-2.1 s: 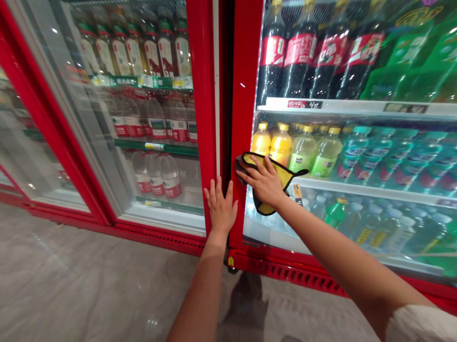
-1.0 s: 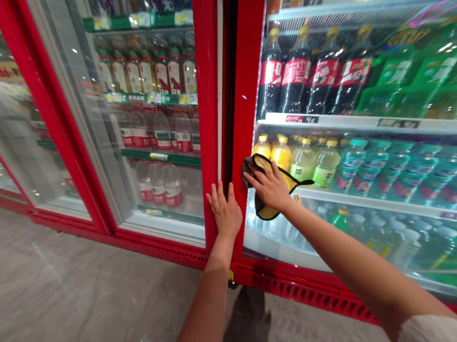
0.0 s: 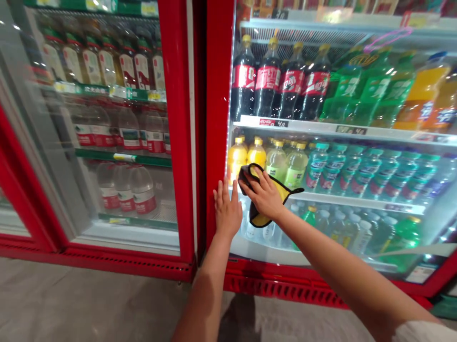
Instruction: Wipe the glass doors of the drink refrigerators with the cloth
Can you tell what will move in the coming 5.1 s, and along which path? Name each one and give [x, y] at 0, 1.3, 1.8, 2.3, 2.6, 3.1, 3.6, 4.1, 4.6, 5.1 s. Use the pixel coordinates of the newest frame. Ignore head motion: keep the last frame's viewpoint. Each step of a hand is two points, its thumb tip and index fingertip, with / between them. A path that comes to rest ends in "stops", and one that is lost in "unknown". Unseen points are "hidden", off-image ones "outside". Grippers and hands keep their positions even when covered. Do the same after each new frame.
yellow and gray cleaning cloth: [265, 194] [338, 180] [356, 182] [365, 184] [371, 197] [401, 194] [428, 196] [445, 193] outside outside
left hand: [238, 201]/[235, 180] [288, 207]/[288, 184] [300, 211]/[300, 186] [316, 203]/[317, 180] [337, 204]/[347, 178] [363, 201]/[377, 178] [389, 199]/[414, 178] [406, 195]/[437, 176] [421, 190]/outside [445, 186]/outside
right hand: [249, 190]/[237, 180] [334, 175]/[331, 152] [356, 177]/[349, 156] [367, 179]/[359, 161] [363, 190]/[352, 177] [392, 188]/[379, 172] [417, 188]/[407, 171] [434, 189]/[429, 169] outside outside

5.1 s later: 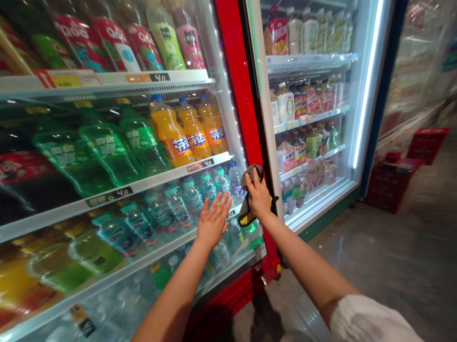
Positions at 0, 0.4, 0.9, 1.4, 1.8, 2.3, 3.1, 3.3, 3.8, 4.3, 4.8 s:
yellow and gray cleaning cloth: [256, 197] [257, 190] [253, 185] [237, 190] [232, 190] [212, 200] [207, 216] [184, 211] [169, 221] [137, 236] [105, 252]
left hand: [226, 220]/[232, 198] [224, 219]/[231, 198] [224, 220]/[232, 199] [197, 226]/[207, 202] [194, 229]/[203, 206] [165, 241]/[155, 214] [128, 255]/[94, 229] [119, 259]/[77, 235] [97, 272]/[48, 248] [66, 291]/outside [11, 321]/outside
right hand: [255, 194]/[246, 176] [254, 187]/[251, 168] [248, 181]/[246, 161] [231, 186]/[223, 167] [227, 186]/[218, 165] [201, 190]/[197, 171] [196, 209]/[184, 193] [168, 201]/[167, 177] [154, 213]/[142, 194] [129, 229]/[94, 216] [94, 245]/[53, 236]

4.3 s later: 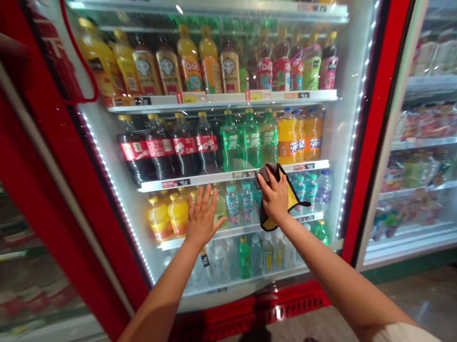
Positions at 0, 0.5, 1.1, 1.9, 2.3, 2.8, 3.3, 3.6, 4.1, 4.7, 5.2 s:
yellow and gray cleaning cloth: [276, 197] [260, 200] [219, 194] [178, 218] [161, 203] [152, 213] [141, 207] [154, 229] [149, 238] [135, 218] [144, 208]
left hand: [227, 217]/[217, 190] [205, 221]/[187, 196] [186, 223]/[164, 201] [153, 235]/[128, 213] [146, 238]/[113, 218] [135, 246]/[105, 226] [126, 254]/[100, 235] [127, 259]/[98, 241] [123, 263]/[89, 246] [121, 255]/[84, 239] [114, 240]/[82, 223]
right hand: [264, 191]/[255, 175] [248, 194]/[237, 180] [206, 190]/[192, 178] [159, 223]/[140, 219] [139, 202]/[121, 194] [132, 211]/[111, 209] [120, 206]/[93, 204] [127, 236]/[110, 243] [122, 251]/[105, 258] [101, 225]/[79, 228] [118, 213]/[93, 216]

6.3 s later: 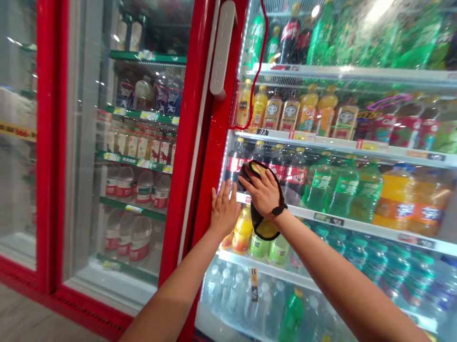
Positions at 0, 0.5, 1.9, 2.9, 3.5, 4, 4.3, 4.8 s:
yellow and gray cleaning cloth: [264, 199] [293, 206] [407, 242] outside outside outside outside outside
left hand: [238, 203]/[236, 182] [260, 202]/[261, 182] [333, 228]/[345, 207] [391, 238]/[420, 220] [423, 242]/[455, 224] [440, 244]/outside [441, 246]/outside [426, 243]/outside
right hand: [250, 187]/[239, 175] [279, 196]/[268, 183] [386, 221]/[393, 200] [440, 217]/[439, 193] outside outside outside outside

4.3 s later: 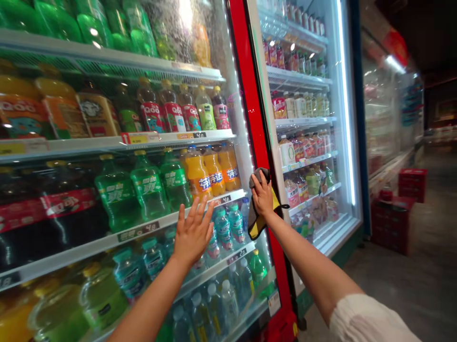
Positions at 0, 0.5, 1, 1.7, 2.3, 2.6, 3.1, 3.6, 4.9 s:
yellow and gray cleaning cloth: [263, 202] [262, 194] [250, 194] [214, 197] [167, 208] [160, 229] [76, 269] outside outside
left hand: [213, 223]/[216, 203] [198, 230]/[198, 209] [190, 232]/[188, 210] [150, 238]/[148, 211] [84, 263]/[77, 231] [59, 278]/[45, 246] outside outside outside
right hand: [253, 188]/[251, 174] [253, 177]/[252, 165] [238, 181]/[232, 168] [198, 180]/[196, 161] [145, 193]/[132, 171] [137, 226]/[112, 219] [57, 259]/[0, 252] outside outside

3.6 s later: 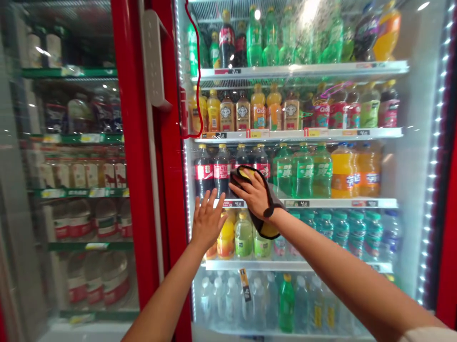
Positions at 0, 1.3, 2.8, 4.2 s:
yellow and gray cleaning cloth: [260, 200] [217, 200] [209, 184] [272, 179]
left hand: [226, 213]/[224, 194] [187, 232]/[182, 209] [185, 207]/[174, 188] [236, 186]/[231, 164]
right hand: [243, 191]/[228, 184] [194, 193]/[180, 192] [190, 178]/[177, 169] [257, 167]/[247, 153]

